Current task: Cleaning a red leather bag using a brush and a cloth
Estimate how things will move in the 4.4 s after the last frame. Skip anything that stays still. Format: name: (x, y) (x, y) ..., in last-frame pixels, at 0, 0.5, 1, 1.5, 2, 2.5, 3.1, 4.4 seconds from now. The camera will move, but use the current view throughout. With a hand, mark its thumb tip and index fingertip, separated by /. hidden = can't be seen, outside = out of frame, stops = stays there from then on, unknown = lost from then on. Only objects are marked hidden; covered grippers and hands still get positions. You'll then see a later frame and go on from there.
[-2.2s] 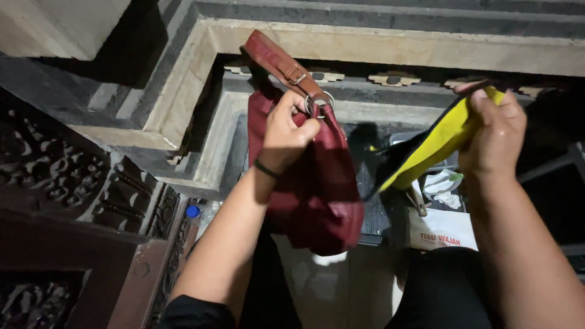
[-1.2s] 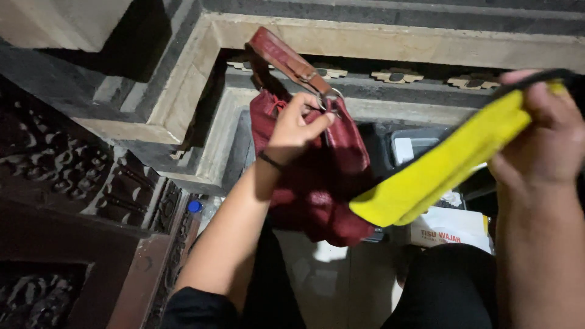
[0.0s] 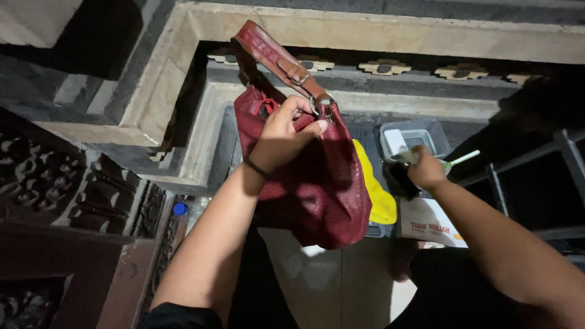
red leather bag: (309, 169) (309, 170) (313, 166) (310, 165) (310, 163) (310, 166) (302, 153) (299, 153)
white scrub brush: (404, 155) (417, 147) (435, 130) (435, 141) (377, 141) (356, 156) (372, 159) (370, 155)
left hand: (323, 125)/(309, 112) (326, 125)/(312, 112) (333, 124)/(316, 112) (323, 118)/(314, 110) (321, 106)/(307, 105) (326, 111)/(330, 115) (324, 102)/(321, 106) (309, 117)/(310, 117)
right hand: (411, 166)/(414, 153) (427, 154)/(428, 147) (437, 143)/(442, 140) (442, 157)/(444, 155) (410, 172)/(398, 140) (390, 185)/(377, 157) (395, 186)/(382, 158) (389, 176)/(383, 148)

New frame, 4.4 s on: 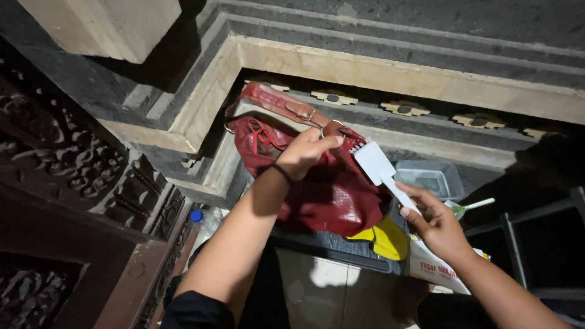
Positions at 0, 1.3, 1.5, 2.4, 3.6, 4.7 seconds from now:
white scrub brush: (389, 183) (410, 186) (388, 169) (401, 186) (393, 165) (385, 190)
left hand: (334, 145)/(334, 145) (334, 126)/(314, 140) (335, 138)/(334, 145) (328, 121)/(332, 140) (330, 132)/(300, 122) (312, 129)/(311, 123)
right hand: (403, 208)/(399, 181) (428, 210)/(420, 187) (402, 194)/(399, 171) (416, 208)/(408, 183) (411, 187)/(403, 178) (407, 209)/(397, 198)

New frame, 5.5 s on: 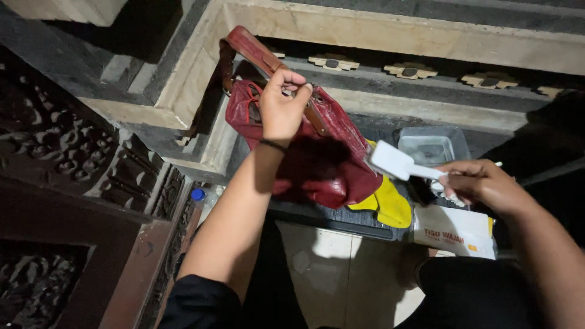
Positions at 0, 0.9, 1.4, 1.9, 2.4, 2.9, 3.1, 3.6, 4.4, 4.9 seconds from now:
red leather bag: (307, 148) (310, 150) (307, 150) (305, 144) (305, 137) (313, 131) (314, 131) (318, 129) (318, 128) (325, 136)
white scrub brush: (413, 170) (389, 142) (421, 172) (415, 152) (432, 140) (426, 137) (413, 140) (432, 158) (422, 156) (420, 127)
left hand: (307, 86)/(302, 83) (320, 94)/(315, 89) (313, 95)/(317, 93) (348, 135)/(363, 141) (357, 130)/(358, 140) (347, 119)/(347, 121) (348, 118)/(346, 121) (344, 114)/(347, 117) (347, 113)/(343, 117) (357, 124)/(360, 128)
right hand: (444, 182)/(433, 174) (409, 165)/(403, 151) (449, 182)/(439, 185) (440, 162)/(439, 166) (451, 148)/(449, 159) (448, 153)/(445, 158) (432, 156)/(431, 163) (453, 162)/(457, 174) (443, 163)/(450, 174) (438, 147)/(437, 132)

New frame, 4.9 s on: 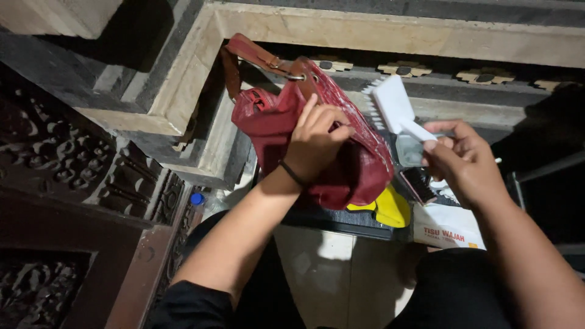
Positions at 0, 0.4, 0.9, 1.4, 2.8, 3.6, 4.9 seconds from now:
red leather bag: (315, 139) (315, 137) (335, 135) (328, 129) (316, 119) stops
white scrub brush: (410, 127) (398, 146) (426, 138) (428, 135) (408, 130) (411, 168) (398, 161)
left hand: (347, 126)/(350, 130) (345, 120)/(345, 125) (343, 111)/(345, 111) (323, 99)/(325, 98) (352, 128)/(348, 125) (335, 113)/(333, 114) (335, 123)/(330, 131)
right hand: (429, 147)/(428, 131) (417, 162)/(407, 149) (453, 154)/(440, 141) (455, 156)/(442, 138) (426, 146)/(417, 128) (436, 181)/(420, 170) (418, 179)/(402, 159)

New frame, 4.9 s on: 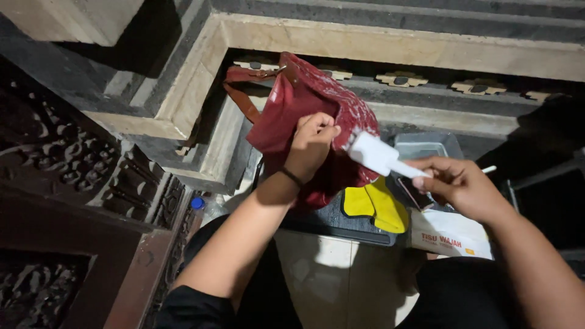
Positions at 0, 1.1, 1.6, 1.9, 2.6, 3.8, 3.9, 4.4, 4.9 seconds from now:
red leather bag: (315, 126) (317, 135) (341, 136) (330, 164) (336, 172) (336, 177) (342, 178) (356, 179) (364, 185)
white scrub brush: (397, 165) (405, 132) (414, 133) (390, 170) (405, 164) (387, 168) (381, 171) (400, 160) (413, 136)
left hand: (336, 129)/(332, 136) (296, 104)/(294, 110) (317, 125)/(310, 123) (313, 102)/(297, 128) (312, 155)/(308, 109) (344, 135)/(351, 124) (340, 135)/(347, 118) (345, 137)/(348, 119) (351, 153)/(357, 123)
right hand: (416, 182)/(401, 164) (415, 148)/(414, 144) (429, 149)/(423, 146) (409, 174)/(401, 176) (420, 167)/(415, 170) (398, 189)/(392, 187) (386, 188)/(388, 189) (412, 176)/(412, 178) (424, 149)/(423, 152)

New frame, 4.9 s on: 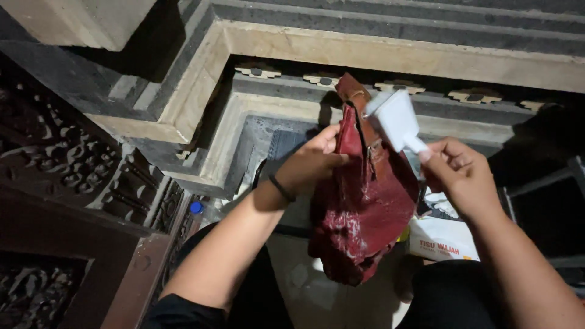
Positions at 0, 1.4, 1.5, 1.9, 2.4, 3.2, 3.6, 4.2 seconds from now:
red leather bag: (364, 190) (355, 185) (354, 187) (367, 192) (364, 189) (376, 192) (361, 182) (361, 181)
white scrub brush: (412, 143) (399, 180) (414, 164) (403, 165) (392, 176) (401, 147) (392, 181) (394, 185)
left hand: (351, 158)/(357, 129) (348, 137)/(353, 135) (349, 138)/(351, 138) (362, 146)/(365, 140) (355, 141)/(362, 130) (366, 150)/(371, 140) (348, 135)/(350, 124) (347, 134)/(350, 122)
right hand: (424, 156)/(422, 158) (410, 182)/(410, 179) (423, 170)/(423, 167) (418, 175)/(410, 162) (405, 183)/(394, 176) (414, 149)/(412, 153) (407, 183)/(396, 183) (409, 186)/(397, 186)

